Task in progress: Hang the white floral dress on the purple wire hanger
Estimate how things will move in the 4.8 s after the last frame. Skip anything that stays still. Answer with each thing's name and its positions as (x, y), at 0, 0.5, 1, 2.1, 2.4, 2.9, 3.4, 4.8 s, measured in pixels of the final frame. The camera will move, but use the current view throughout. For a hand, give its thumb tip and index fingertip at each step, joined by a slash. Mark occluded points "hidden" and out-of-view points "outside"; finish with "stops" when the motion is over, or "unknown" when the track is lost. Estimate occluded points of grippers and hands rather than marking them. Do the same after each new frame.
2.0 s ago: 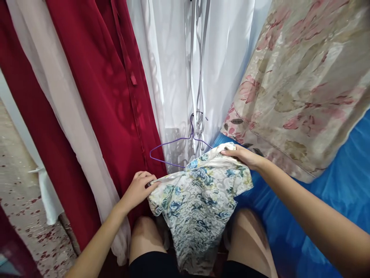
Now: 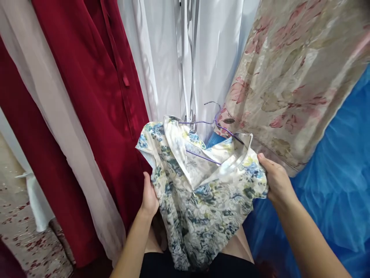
white floral dress: (199, 197) (197, 207) (194, 205) (200, 195) (196, 195) (192, 187) (202, 166) (201, 188)
purple wire hanger: (209, 135) (196, 138) stops
left hand: (153, 172)/(168, 169) (186, 211)/(181, 199) (189, 217)/(185, 202) (205, 227)/(204, 232) (199, 232)/(200, 233) (201, 226)/(202, 227) (188, 181)/(187, 178) (202, 155)/(200, 153)
right hand: (254, 155)/(249, 158) (258, 171)/(258, 165) (198, 216)/(204, 228) (206, 209)/(206, 225) (206, 170)/(206, 183) (208, 154)/(204, 162) (210, 161)/(206, 169) (203, 167)/(203, 173)

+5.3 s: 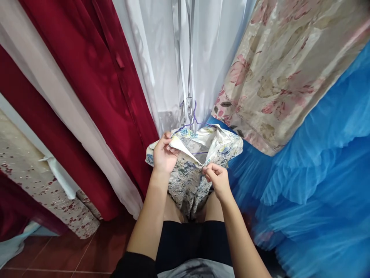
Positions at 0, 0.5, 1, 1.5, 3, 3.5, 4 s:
white floral dress: (193, 168) (193, 170) (196, 175) (210, 169) (215, 177) (203, 178) (194, 174)
left hand: (173, 141)/(169, 139) (144, 148)/(139, 145) unknown
right hand: (203, 168)/(207, 177) (191, 186)/(198, 193) (198, 183)/(204, 191) (204, 194)/(208, 201) (235, 131)/(234, 132) (224, 137)/(220, 134) (220, 139)/(219, 136)

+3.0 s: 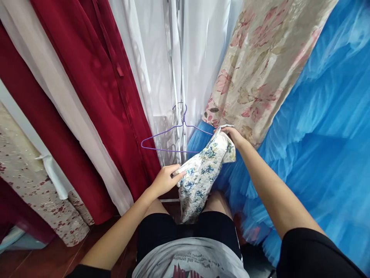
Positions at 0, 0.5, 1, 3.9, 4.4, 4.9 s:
white floral dress: (202, 171) (192, 173) (185, 170) (181, 182) (173, 174) (173, 174)
left hand: (185, 173)/(178, 179) (154, 168)/(152, 162) (145, 152)/(145, 146) unknown
right hand: (220, 131)/(219, 133) (210, 137)/(207, 134) (207, 138)/(206, 136) (193, 205)/(193, 214) (176, 174)/(181, 185) (178, 172)/(180, 178)

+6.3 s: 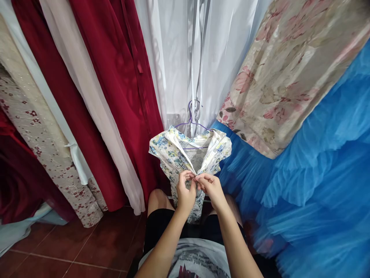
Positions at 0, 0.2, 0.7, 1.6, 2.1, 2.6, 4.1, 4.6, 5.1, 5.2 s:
white floral dress: (190, 164) (190, 165) (190, 165) (190, 167) (189, 168) (188, 166) (199, 171) (204, 202) (219, 195) (223, 184)
left hand: (195, 179)/(193, 174) (196, 180)/(196, 176) (196, 182)/(197, 180) (196, 185)/(198, 183) (197, 184)/(198, 183) (195, 188)/(194, 187) (168, 151)/(167, 156) (213, 173)/(216, 166) (200, 198)/(193, 199) (197, 191)/(190, 194)
right hand: (196, 177)/(196, 182) (197, 180)/(195, 184) (196, 175)/(200, 183) (197, 180)/(200, 187) (199, 176)/(201, 184) (194, 129)/(195, 135) (199, 172)/(202, 177) (200, 183)/(197, 177) (234, 177)/(239, 181) (240, 158)/(244, 161)

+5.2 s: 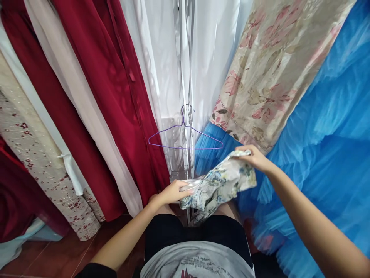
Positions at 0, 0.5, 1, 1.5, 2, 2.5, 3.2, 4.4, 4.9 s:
white floral dress: (219, 184) (199, 172) (190, 167) (188, 167) (188, 168) (187, 168) (188, 167) (195, 173) (145, 221)
purple wire hanger: (184, 137) (184, 137) (184, 137) (184, 137) (184, 137) (184, 137) (184, 137) (172, 134) (150, 170)
left hand: (195, 192)/(188, 196) (185, 173)/(179, 177) (153, 151)/(153, 152) (154, 141)/(155, 140) (155, 134)/(154, 135) (156, 134)/(157, 138) (158, 136)/(161, 141) (163, 138)/(163, 138) (186, 139)/(187, 157)
right hand: (233, 157)/(237, 160) (209, 137)/(209, 136) (209, 140)/(208, 140) (209, 140)/(205, 140) (207, 140)/(203, 140) (207, 140)/(203, 141) (210, 138)/(205, 140) (209, 131)/(215, 147) (200, 158)/(196, 153)

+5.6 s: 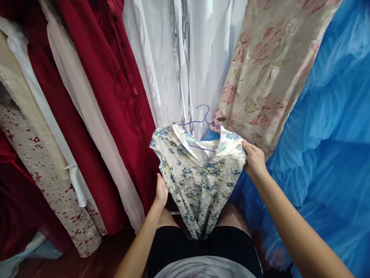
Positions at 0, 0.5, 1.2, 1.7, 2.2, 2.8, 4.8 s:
white floral dress: (199, 179) (198, 188) (193, 185) (192, 184) (195, 184) (194, 179) (205, 176)
purple wire hanger: (202, 131) (193, 144) stops
left hand: (165, 172)/(172, 168) (183, 193)/(178, 185) (190, 198)/(184, 189) (189, 200)/(184, 189) (182, 199)/(169, 191) (202, 206)/(204, 209) (173, 167)/(173, 167)
right hand: (241, 142)/(239, 145) (233, 161)/(238, 156) (202, 181)/(205, 190) (201, 183)/(202, 189) (205, 199)/(208, 210) (204, 193)/(205, 201) (213, 174)/(213, 180)

